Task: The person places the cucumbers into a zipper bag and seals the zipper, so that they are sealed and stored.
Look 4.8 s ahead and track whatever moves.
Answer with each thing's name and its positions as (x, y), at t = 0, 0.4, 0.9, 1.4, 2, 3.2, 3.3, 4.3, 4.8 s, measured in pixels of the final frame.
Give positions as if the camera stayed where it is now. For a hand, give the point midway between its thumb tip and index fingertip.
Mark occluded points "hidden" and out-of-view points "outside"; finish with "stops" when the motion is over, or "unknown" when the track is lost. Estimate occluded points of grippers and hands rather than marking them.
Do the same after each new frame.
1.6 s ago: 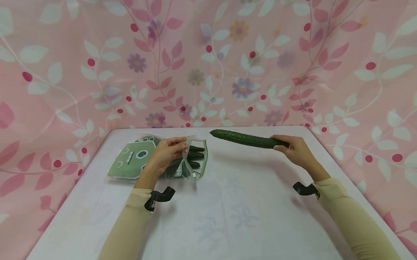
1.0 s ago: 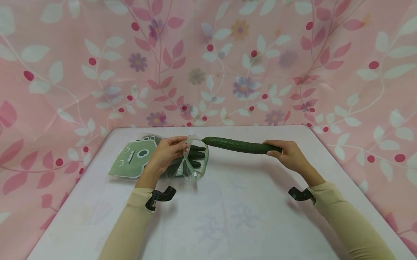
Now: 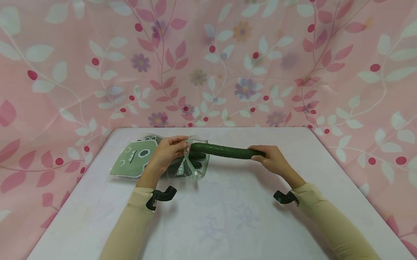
long dark green cucumber: (225, 152) (219, 151) (210, 151) (202, 150) (193, 149) (192, 147) (192, 147) (186, 148) (186, 148)
right hand: (248, 154) (243, 154) (234, 153) (226, 152) (216, 152) (220, 159) (221, 158) (207, 154) (202, 151)

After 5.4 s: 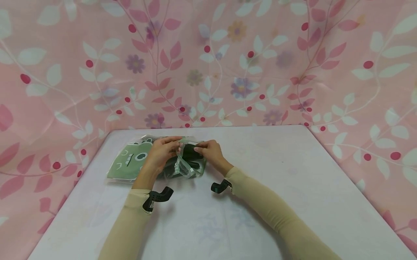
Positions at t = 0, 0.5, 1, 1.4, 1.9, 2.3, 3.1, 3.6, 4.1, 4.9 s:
left hand: (178, 139) (179, 139) (183, 141) (187, 146) (193, 149) (192, 153) (193, 185) (192, 192) stops
right hand: (193, 148) (200, 149) (204, 158) (199, 173) (195, 187) (194, 192) (194, 191) (196, 190) (195, 190) (197, 181)

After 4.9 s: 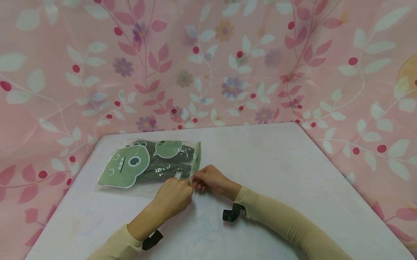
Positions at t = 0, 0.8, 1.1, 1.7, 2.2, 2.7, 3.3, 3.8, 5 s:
left hand: (183, 195) (183, 195) (184, 195) (185, 194) (183, 185) (190, 193) (190, 192) (192, 190) (196, 189)
right hand: (190, 182) (193, 172) (195, 169) (195, 163) (197, 157) (198, 159) (199, 156) stops

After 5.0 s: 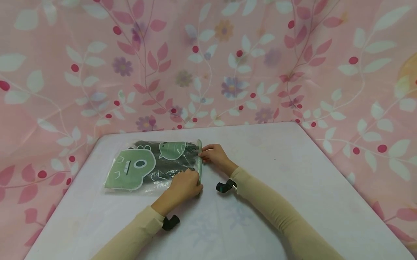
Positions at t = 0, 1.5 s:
right hand: (198, 153) (205, 141)

